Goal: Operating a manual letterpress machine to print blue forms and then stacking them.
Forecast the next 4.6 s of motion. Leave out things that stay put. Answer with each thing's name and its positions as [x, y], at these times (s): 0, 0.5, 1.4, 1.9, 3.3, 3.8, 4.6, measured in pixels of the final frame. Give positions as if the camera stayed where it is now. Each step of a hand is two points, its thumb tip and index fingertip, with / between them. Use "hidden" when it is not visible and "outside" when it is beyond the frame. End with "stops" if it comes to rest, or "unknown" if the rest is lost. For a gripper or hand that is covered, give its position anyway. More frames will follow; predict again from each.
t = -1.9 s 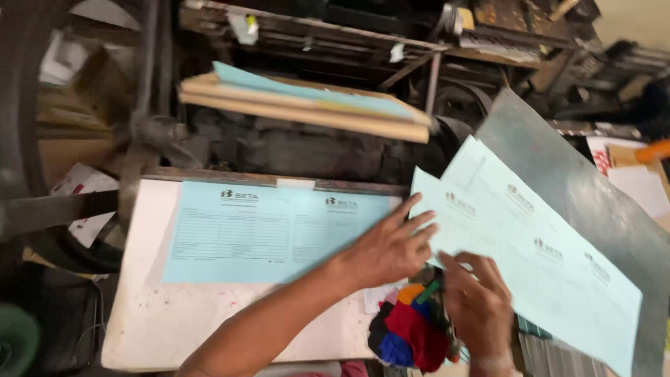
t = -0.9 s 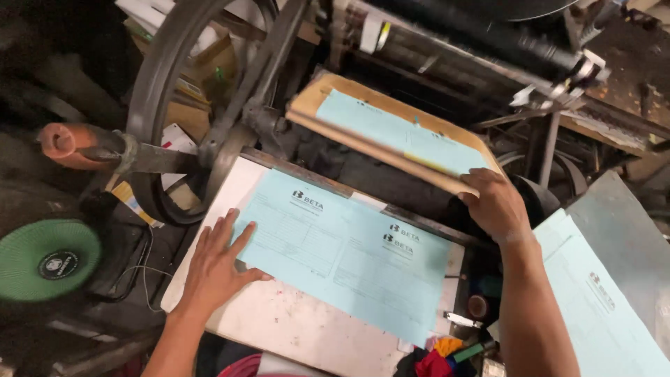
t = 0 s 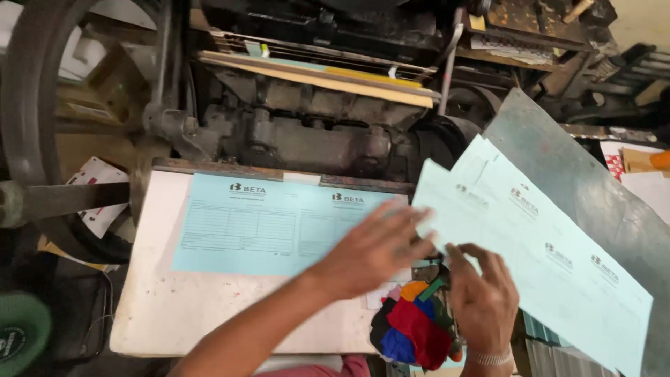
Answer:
blue printed form: [307, 127] [307, 132] [289, 236] [292, 227] hidden hidden hidden
blue printed form: [523, 257] [382, 175] hidden hidden [289, 236] stops
blue printed form: hidden [536, 241] [536, 241] [553, 267] hidden hidden [308, 144]
blue printed form: hidden hidden hidden hidden [521, 245] [560, 269] [388, 162]
left hand: [403, 252]/[430, 234] [253, 172]/[251, 150] [219, 288]/[193, 248] [435, 287]/[450, 238] [223, 300]/[196, 254] [323, 257]/[311, 209] [252, 171]/[256, 152]
right hand: [456, 261]/[449, 246] [461, 238]/[451, 228] [443, 246]/[471, 216] [494, 263]/[499, 250] [395, 218]/[394, 197] [478, 271]/[504, 249] [472, 217]/[463, 208]

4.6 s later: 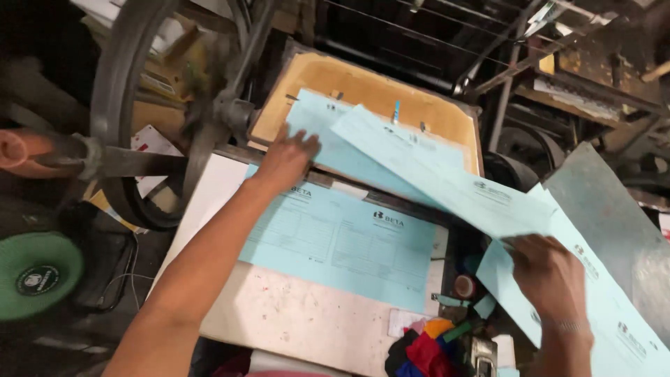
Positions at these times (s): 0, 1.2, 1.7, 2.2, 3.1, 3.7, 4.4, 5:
blue printed form: [366, 147] [341, 235] [341, 235] hidden hidden hidden hidden hidden
blue printed form: [445, 178] hidden [391, 138] [330, 222] [336, 237] [336, 237] hidden hidden
blue printed form: hidden [591, 317] [485, 256] [377, 151] [384, 141] [389, 133] [320, 250] [331, 230]
blue printed form: hidden hidden hidden [576, 268] [616, 322] [491, 260] [364, 130] hidden
blue printed form: hidden hidden hidden hidden hidden hidden [568, 267] [605, 319]
left hand: [306, 162]/[314, 145] [357, 247]/[355, 209] [363, 185]/[366, 166] [237, 226]/[258, 209] [286, 243]/[269, 189] [368, 183]/[375, 163] [226, 259]/[242, 238] [269, 263]/[247, 204]
right hand: [521, 251]/[512, 240] [515, 300]/[517, 290] [533, 358]/[534, 347] [453, 189]/[445, 184] [547, 307]/[574, 295] [530, 344]/[529, 332] [422, 169]/[424, 161] [546, 313]/[556, 295]

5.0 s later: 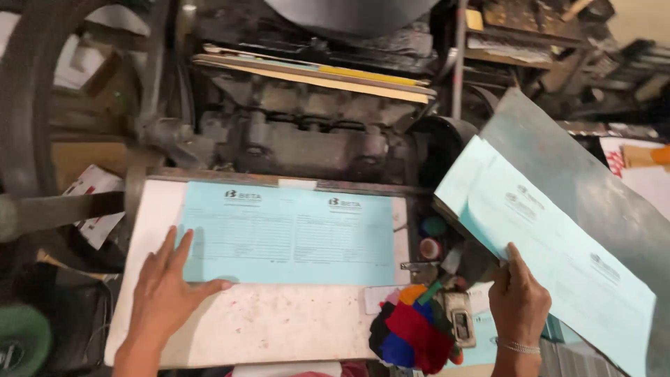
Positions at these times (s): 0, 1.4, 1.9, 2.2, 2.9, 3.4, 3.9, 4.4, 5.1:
blue printed form: hidden [277, 257] [287, 239] [287, 239] [287, 239] hidden hidden hidden hidden
blue printed form: [555, 257] [308, 124] [309, 127] [310, 129] [312, 134] [281, 256] [285, 231] [285, 231] hidden
blue printed form: hidden [505, 239] [505, 239] [568, 270] [388, 181] [296, 128] hidden hidden [299, 211]
blue printed form: hidden hidden hidden hidden hidden [515, 217] [543, 245] [515, 262] [340, 155]
left hand: [229, 283]/[192, 228] [188, 286]/[197, 261] [223, 284]/[189, 237] [301, 246]/[289, 204] [257, 168]/[258, 143] [185, 295]/[187, 266] [221, 289]/[183, 242] [406, 276]/[442, 252] [195, 210]/[215, 194]
right hand: [505, 265]/[510, 245] [375, 151]/[374, 145] [469, 250]/[498, 229] [493, 259]/[494, 247] [465, 229]/[461, 223] [369, 156]/[369, 147] [481, 252]/[503, 231] [450, 266]/[449, 257] [409, 191]/[400, 187]

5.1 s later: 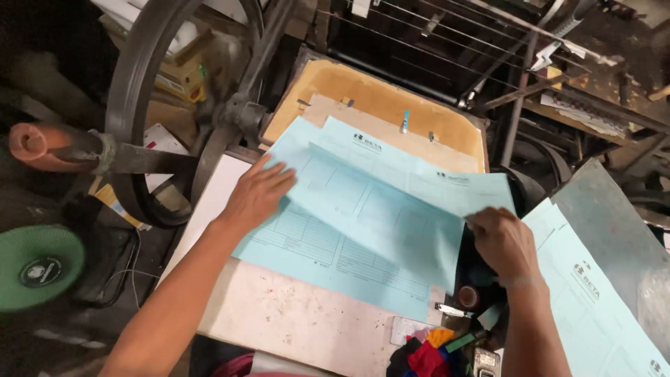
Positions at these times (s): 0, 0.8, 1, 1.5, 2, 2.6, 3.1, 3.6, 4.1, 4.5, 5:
blue printed form: [361, 215] [338, 238] [342, 239] [342, 239] hidden hidden hidden hidden hidden hidden hidden
blue printed form: [419, 173] [415, 150] [414, 144] [411, 128] [358, 215] [338, 239] [347, 240] [347, 240] hidden hidden hidden
blue printed form: [591, 298] [591, 298] [654, 342] [518, 262] [413, 162] hidden hidden [405, 147] [341, 228] [338, 240] [349, 236]
blue printed form: hidden hidden hidden hidden [594, 298] [594, 298] [639, 347] [499, 262] [390, 144] [392, 145] [396, 146]
blue printed form: hidden hidden hidden hidden hidden hidden hidden hidden [587, 286] [587, 286] [619, 340]
left hand: [271, 187]/[292, 178] [273, 268]/[253, 223] [311, 270]/[299, 206] [408, 210]/[417, 209] [270, 205]/[292, 193] [312, 286]/[313, 248] [372, 279]/[380, 244] [376, 190]/[390, 158] [252, 231]/[272, 215] [267, 276]/[257, 218] [306, 260]/[295, 195]
right hand: [478, 225]/[468, 219] [543, 322]/[562, 305] [554, 327]/[567, 320] [525, 363]/[523, 352] [470, 208]/[465, 201] [478, 237]/[484, 218] [556, 314]/[566, 301] [539, 348]/[537, 334] [450, 187]/[451, 180] [452, 203]/[459, 179] [550, 314]/[568, 303]

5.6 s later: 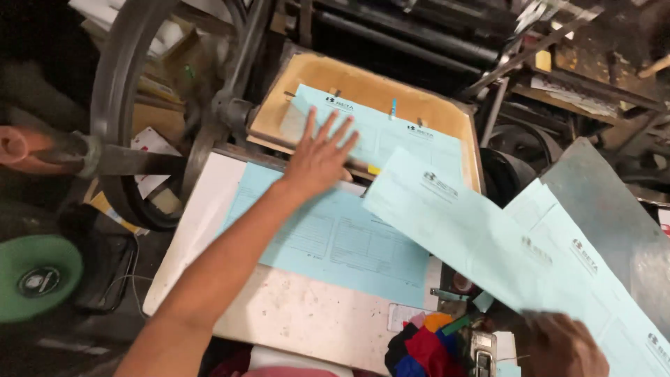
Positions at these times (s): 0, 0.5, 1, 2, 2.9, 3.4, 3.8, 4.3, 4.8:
blue printed form: [382, 136] [326, 229] [329, 232] [332, 238] hidden hidden hidden hidden hidden
blue printed form: [476, 236] [378, 135] [379, 135] [381, 133] [324, 240] [342, 224] [342, 224] hidden hidden
blue printed form: hidden [573, 274] [573, 274] [477, 233] hidden hidden [374, 93] [358, 185] [321, 241]
blue printed form: hidden hidden hidden hidden [573, 269] [599, 305] [503, 254] [422, 162] [379, 116]
left hand: [349, 172]/[355, 135] [229, 237]/[250, 223] [253, 265]/[237, 224] [346, 174]/[355, 141] [253, 277]/[233, 231] [304, 236]/[290, 191] [403, 224]/[411, 218] [272, 169]/[288, 159] [249, 276]/[230, 226]
right hand: [530, 323]/[525, 318] [442, 176]/[441, 170] [476, 235]/[485, 216] [525, 320]/[522, 313] [459, 190]/[460, 170] [546, 304]/[554, 294] [502, 298]/[500, 287] [475, 208]/[475, 203] [430, 189]/[431, 168]

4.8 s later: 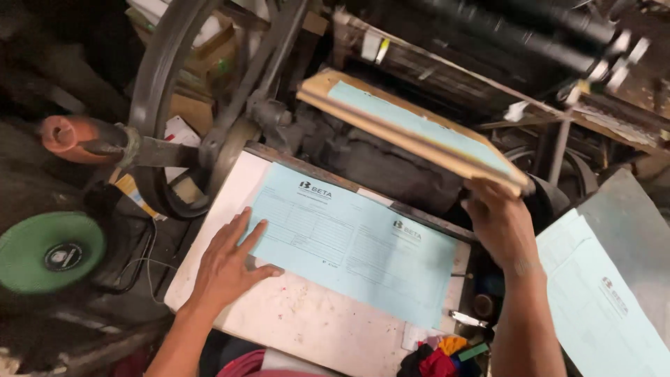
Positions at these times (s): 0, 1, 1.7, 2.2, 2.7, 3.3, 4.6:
blue printed form: [419, 126] [419, 126] [357, 236] [357, 234] [361, 238] [361, 238] hidden
blue printed form: [609, 304] [550, 292] [401, 140] hidden hidden [399, 145] [362, 235]
blue printed form: hidden hidden [617, 311] [617, 311] [601, 335] [469, 191] hidden
blue printed form: hidden hidden hidden hidden hidden [642, 329] [639, 364]
left hand: [276, 273]/[262, 222] [439, 235]/[446, 237] [253, 244]/[274, 226] [283, 262]/[267, 221] [458, 281]/[500, 277] [329, 155]/[347, 142] [370, 259]/[368, 207]
right hand: [466, 203]/[469, 182] [548, 352]/[545, 335] [461, 180]/[463, 173] [507, 287]/[540, 266] [519, 312]/[516, 296] [527, 264]/[528, 256] [548, 337]/[587, 323]

